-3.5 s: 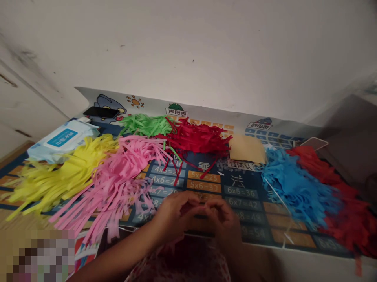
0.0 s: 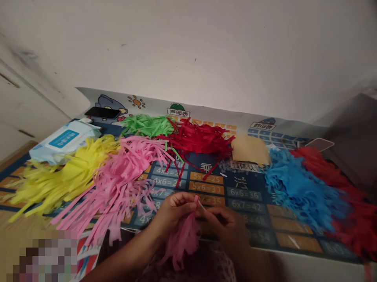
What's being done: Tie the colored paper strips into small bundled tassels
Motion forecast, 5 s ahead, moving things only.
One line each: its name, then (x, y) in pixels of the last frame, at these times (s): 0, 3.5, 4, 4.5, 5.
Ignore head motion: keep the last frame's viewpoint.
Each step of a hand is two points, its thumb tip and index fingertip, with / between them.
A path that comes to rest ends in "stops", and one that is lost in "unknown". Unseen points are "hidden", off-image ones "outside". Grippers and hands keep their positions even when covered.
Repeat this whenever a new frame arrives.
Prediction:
yellow fringed paper sheet: (75, 168) (60, 173) (61, 175) (46, 179) (56, 176)
left hand: (197, 205)/(195, 203) (85, 179)/(80, 186) (90, 185)/(80, 186) (76, 182)/(64, 195) (89, 182)/(77, 188)
right hand: (206, 212)/(204, 218) (162, 196)/(160, 192) (93, 212)/(84, 210) (91, 195)/(86, 190) (80, 198)/(74, 182)

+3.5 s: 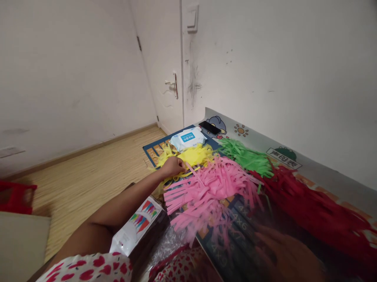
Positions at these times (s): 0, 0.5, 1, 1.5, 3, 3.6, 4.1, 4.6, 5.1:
yellow fringed paper sheet: (187, 157) (190, 161) (189, 160) (190, 161) (276, 194) outside outside outside outside
left hand: (188, 167)/(183, 169) (190, 174)/(184, 170) (189, 169)/(179, 171) (192, 173)/(183, 170) (236, 189)/(253, 177) outside (277, 262)/(273, 267) (274, 243)/(267, 242) (279, 263)/(277, 261)
right hand: (260, 247)/(258, 238) (200, 204)/(195, 198) (194, 185)/(192, 178) (187, 181)/(189, 168) (237, 215)/(233, 188) unknown

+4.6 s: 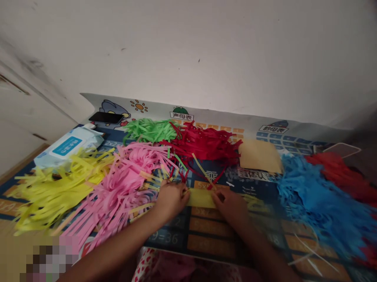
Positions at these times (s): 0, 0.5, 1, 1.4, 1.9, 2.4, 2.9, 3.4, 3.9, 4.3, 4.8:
yellow fringed paper sheet: (201, 198) (204, 198) (199, 195) (199, 194) (201, 194) (201, 193) (199, 191) (199, 190) (201, 188) stops
left hand: (188, 191)/(185, 193) (191, 202)/(191, 202) (189, 198)/(191, 198) (187, 189)/(181, 195) (187, 189)/(189, 190) (192, 195)/(192, 194) (186, 190)/(187, 191) (187, 185)/(184, 188) (194, 192)/(194, 191) (192, 189)/(193, 191) (192, 190)/(196, 190)
right hand: (215, 194)/(216, 199) (217, 207)/(215, 202) (207, 204)/(203, 201) (212, 192)/(214, 198) (213, 194)/(215, 195) (209, 200)/(209, 197) (212, 194)/(211, 197) (214, 188)/(215, 192) (208, 190)/(209, 192) (207, 192)/(208, 194) unknown

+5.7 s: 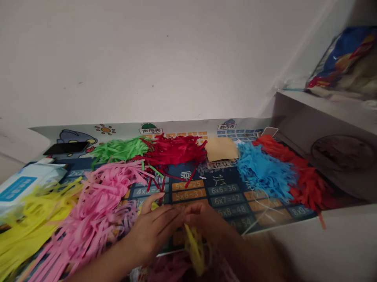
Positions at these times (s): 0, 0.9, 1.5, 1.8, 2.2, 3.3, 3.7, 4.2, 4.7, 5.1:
yellow fringed paper sheet: (190, 231) (166, 224) (179, 233) (177, 237) (179, 231) (181, 233) (182, 233) (189, 233) (191, 228) (186, 236)
white twist tie: (253, 224) (253, 224) (253, 224) (253, 224) (253, 224) (253, 224) (253, 224) (253, 224) (257, 217) (210, 205)
left hand: (172, 220)/(187, 217) (164, 203)/(169, 209) (182, 203)/(185, 206) (181, 204)/(183, 210) (181, 203)/(183, 205) (181, 211)/(180, 208) (185, 213)/(185, 210) (195, 214)/(197, 215) (193, 214)/(191, 212) (192, 209)/(189, 208)
right hand: (184, 217)/(184, 221) (206, 175)/(205, 175) (204, 183)/(200, 182) (204, 182)/(200, 179) (190, 203)/(189, 203) (188, 210)/(189, 205) (191, 210)/(191, 212) (196, 213)/(194, 217) (279, 207)/(279, 208) (219, 206)/(214, 205)

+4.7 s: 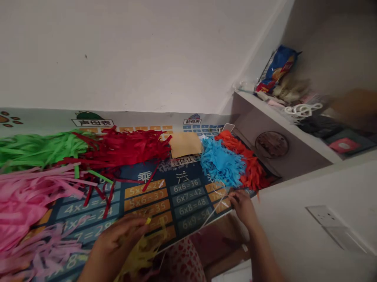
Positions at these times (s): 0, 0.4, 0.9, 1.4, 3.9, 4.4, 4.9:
yellow fringed paper sheet: (141, 249) (134, 261) (117, 260) (120, 265) hidden hidden hidden
green fringed paper sheet: (41, 149) (41, 149) (41, 149) (41, 149) (41, 149) (28, 154) (43, 153)
white twist tie: (215, 210) (155, 223) (89, 232) hidden hidden hidden hidden
left hand: (145, 231)/(144, 227) (142, 226)/(141, 223) (119, 225)/(120, 223) (124, 232)/(125, 227) (26, 133)/(25, 128) (44, 169)/(43, 175) (55, 162)/(44, 166)
right hand: (231, 197)/(232, 198) (177, 213)/(173, 211) (129, 221)/(128, 210) (125, 237)/(126, 210) unknown

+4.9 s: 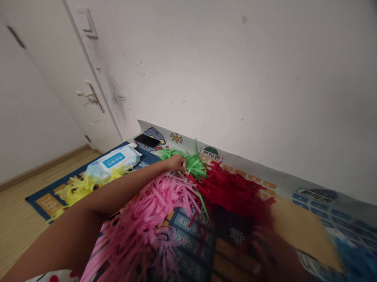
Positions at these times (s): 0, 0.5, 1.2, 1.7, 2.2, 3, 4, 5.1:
green fringed paper sheet: (188, 163) (192, 160) (181, 147) (202, 152) outside outside (239, 278) outside
left hand: (188, 169)/(183, 169) (191, 158)/(190, 155) (170, 121)/(168, 116) (186, 158)/(198, 148) outside/(228, 276) (184, 256)/(199, 245) (219, 260)/(214, 258) (228, 276)/(229, 272)

